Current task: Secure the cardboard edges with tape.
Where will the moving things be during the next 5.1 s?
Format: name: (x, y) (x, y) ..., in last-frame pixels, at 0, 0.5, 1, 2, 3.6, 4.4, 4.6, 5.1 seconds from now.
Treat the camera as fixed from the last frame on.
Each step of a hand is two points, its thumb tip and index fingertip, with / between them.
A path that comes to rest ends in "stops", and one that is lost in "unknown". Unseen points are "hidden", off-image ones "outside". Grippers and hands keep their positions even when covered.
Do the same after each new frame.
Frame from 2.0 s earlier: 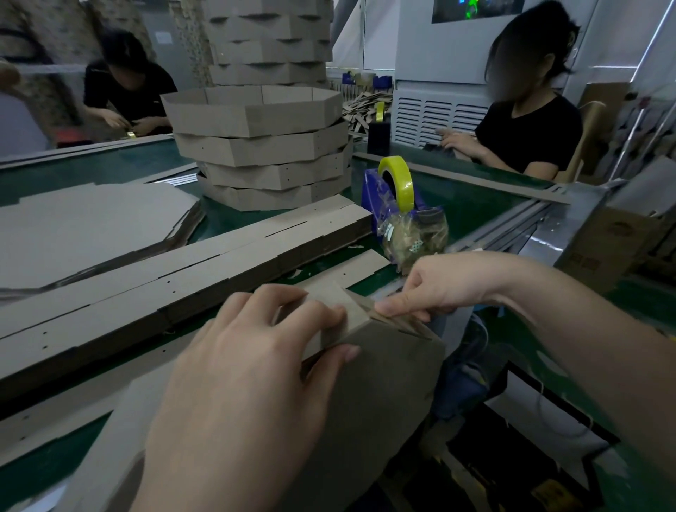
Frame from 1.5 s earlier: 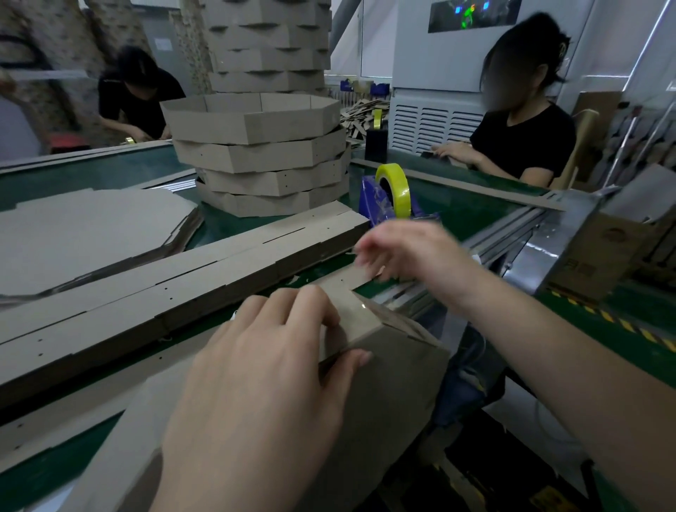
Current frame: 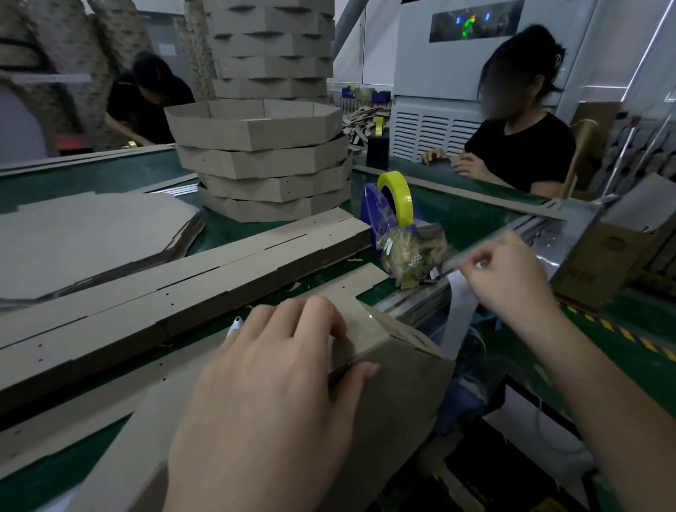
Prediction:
octagonal cardboard tray: (327, 422) (329, 431) (331, 434) (317, 432) hidden outside outside (155, 52)
piece of clear tape: (454, 262) (365, 299) (369, 313) (355, 323) hidden hidden hidden hidden
left hand: (383, 372)/(344, 348) (387, 387)/(338, 358) (389, 390)/(347, 322) (354, 384)/(331, 338) unknown
right hand: (461, 257)/(465, 272) (366, 290)/(382, 297) (370, 303)/(383, 308) (360, 322)/(386, 323) unknown

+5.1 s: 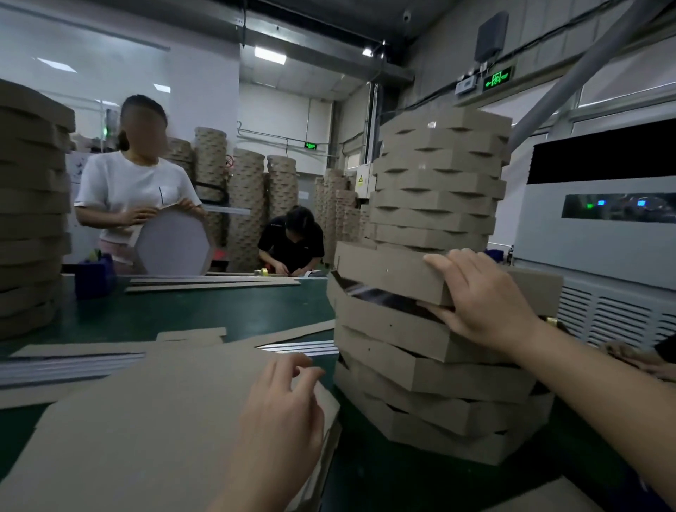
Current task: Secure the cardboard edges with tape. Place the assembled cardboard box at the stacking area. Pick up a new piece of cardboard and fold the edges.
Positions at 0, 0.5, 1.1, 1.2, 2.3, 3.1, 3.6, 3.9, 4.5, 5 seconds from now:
octagonal cardboard tray: (438, 281) (427, 282) (436, 291) (444, 285) (638, 431) stops
octagonal cardboard sheet: (164, 428) (164, 428) (164, 428) (164, 428) (196, 444) outside hidden hidden hidden hidden
left hand: (314, 424)/(326, 391) (313, 422)/(324, 393) (315, 429)/(326, 405) (331, 421)/(338, 398) (271, 502)/(275, 484) (55, 398)/outside unknown
right hand: (428, 302)/(437, 255) (470, 321)/(462, 266) (459, 319)/(455, 273) (458, 317)/(455, 267) (328, 464)/(324, 488) unknown

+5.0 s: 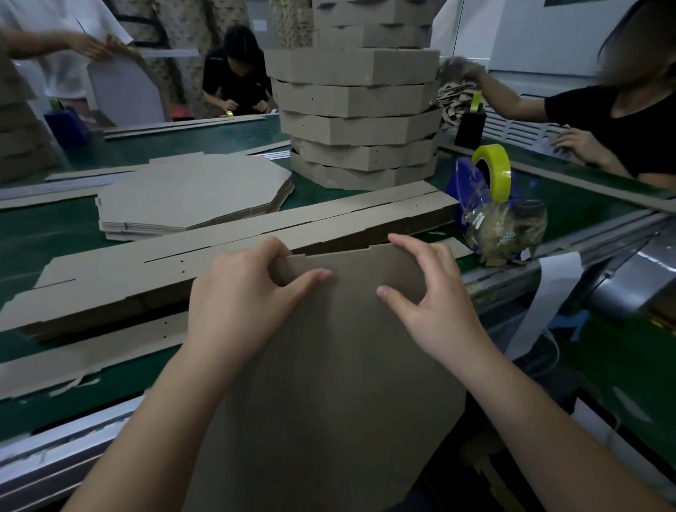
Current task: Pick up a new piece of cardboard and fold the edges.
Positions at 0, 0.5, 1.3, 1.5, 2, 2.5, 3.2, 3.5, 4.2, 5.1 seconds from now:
octagonal cardboard sheet: (327, 385) (319, 390) (308, 397) (304, 398) (298, 404) (304, 406) (320, 440) (320, 440) (320, 440) (371, 392)
long creased cardboard strip: (238, 251) (238, 251) (265, 242) (265, 234) (233, 166) (252, 90) outside (487, 106) (377, 224) (382, 224)
left hand: (328, 266)/(290, 269) (292, 253)/(284, 270) (189, 280)/(173, 262) (184, 268)/(171, 255) (158, 178)/(133, 152) (133, 115)/(109, 76) (243, 114)/outside (254, 219)/(265, 125) (302, 279)/(313, 219) (329, 296)/(293, 287)
right hand: (378, 286)/(388, 233) (366, 283)/(370, 227) (343, 285)/(342, 238) (344, 282)/(345, 237) (330, 289)/(328, 242) (370, 235)/(357, 233) outside outside (493, 221)/(471, 240) (431, 235)/(413, 202)

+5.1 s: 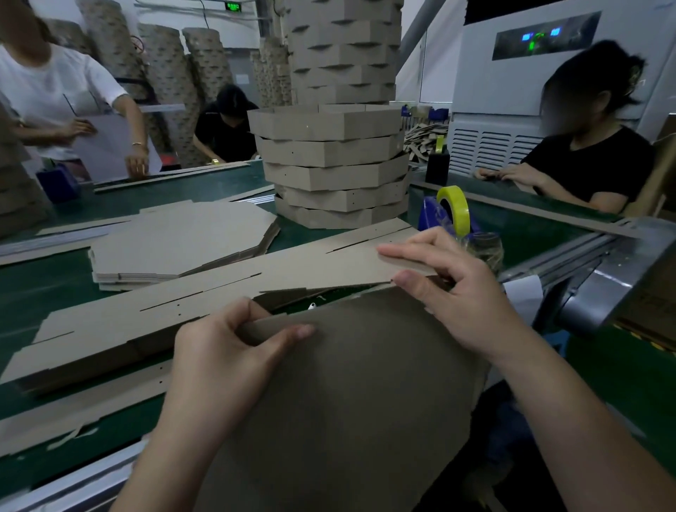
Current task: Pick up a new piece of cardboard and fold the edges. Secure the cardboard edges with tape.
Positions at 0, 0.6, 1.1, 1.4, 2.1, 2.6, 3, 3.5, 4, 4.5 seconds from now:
octagonal cardboard sheet: (343, 406) (360, 401) (355, 401) (356, 402) (365, 402) (381, 393) (387, 389) (385, 390) (375, 392) (374, 403)
long creased cardboard strip: (354, 266) (372, 298) (376, 301) (376, 301) (396, 299) (416, 293) (420, 292) (418, 292) (413, 290) (422, 293)
piece of clear tape: hidden hidden hidden hidden hidden hidden (471, 227) (481, 238) (478, 258) (400, 316)
left hand: (311, 331)/(280, 325) (355, 347)/(287, 253) (357, 338)/(356, 290) (351, 330)/(356, 293) (385, 307)/(390, 289) (397, 312)/(403, 296) (399, 314)/(404, 298) (397, 311)/(404, 294) (394, 310)/(387, 307) (391, 318)/(392, 310)
right hand: (394, 274)/(378, 246) (416, 305)/(396, 277) (411, 309)/(386, 281) (408, 290)/(381, 282) (404, 312)/(385, 283) (477, 223)/(482, 241) (471, 224)/(478, 226) (494, 241)/(498, 250) (489, 254)/(489, 259) (416, 319)/(399, 327)

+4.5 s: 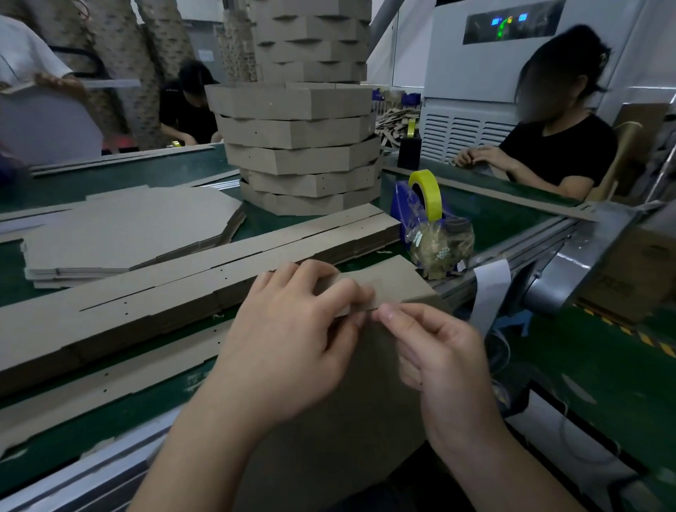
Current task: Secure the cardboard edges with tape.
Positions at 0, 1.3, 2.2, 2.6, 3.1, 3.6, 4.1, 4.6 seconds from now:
octagonal cardboard sheet: (338, 412) (331, 414) (341, 418) (356, 412) (362, 415) (358, 418) (356, 407) (352, 403)
long creased cardboard strip: (393, 283) (394, 293) (393, 302) (405, 297) (401, 299) (395, 309) (414, 294) (415, 295)
left hand: (359, 312)/(361, 302) (389, 295)/(364, 306) (418, 319)/(414, 268) (390, 331)/(387, 288) (379, 330)/(382, 271) (379, 335)/(390, 307) (394, 314)/(400, 292) (393, 312)/(399, 293)
right hand: (386, 312)/(368, 321) (373, 323)/(356, 332) (442, 264)/(417, 264) (437, 271)/(434, 304) (437, 279)/(427, 294) (410, 283)/(404, 290) (476, 199)/(465, 208) (455, 201)/(454, 205)

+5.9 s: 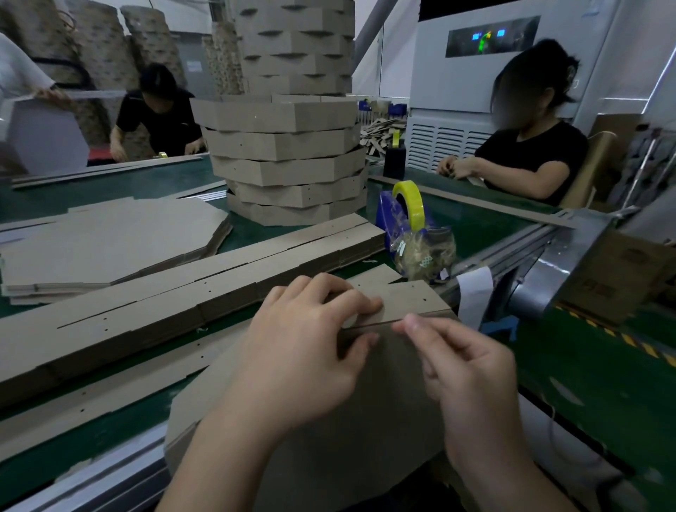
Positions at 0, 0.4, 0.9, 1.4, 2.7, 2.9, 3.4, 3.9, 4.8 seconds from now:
octagonal cardboard sheet: (333, 422) (338, 423) (324, 434) (333, 435) (416, 414) (390, 429) (370, 425) (354, 422) (330, 405)
long creased cardboard strip: (401, 302) (401, 305) (396, 312) (388, 313) (441, 296) (407, 323) (402, 321) (395, 319) (371, 293)
piece of clear tape: (382, 322) (380, 331) (376, 337) hidden hidden hidden hidden hidden hidden
left hand: (377, 334)/(375, 306) (374, 347)/(372, 314) (396, 319)/(371, 335) (370, 372)/(362, 307) (432, 351)/(404, 272) (388, 372)/(375, 300) (400, 345)/(402, 329) (381, 343)/(386, 325) (347, 320)/(350, 303)
right hand: (402, 318)/(392, 333) (397, 313)/(387, 336) (403, 358)/(351, 362) (431, 316)/(418, 283) (503, 257)/(478, 275) (457, 284)/(442, 302) (403, 291)/(397, 306) (395, 292)/(391, 313) (421, 222)/(430, 229)

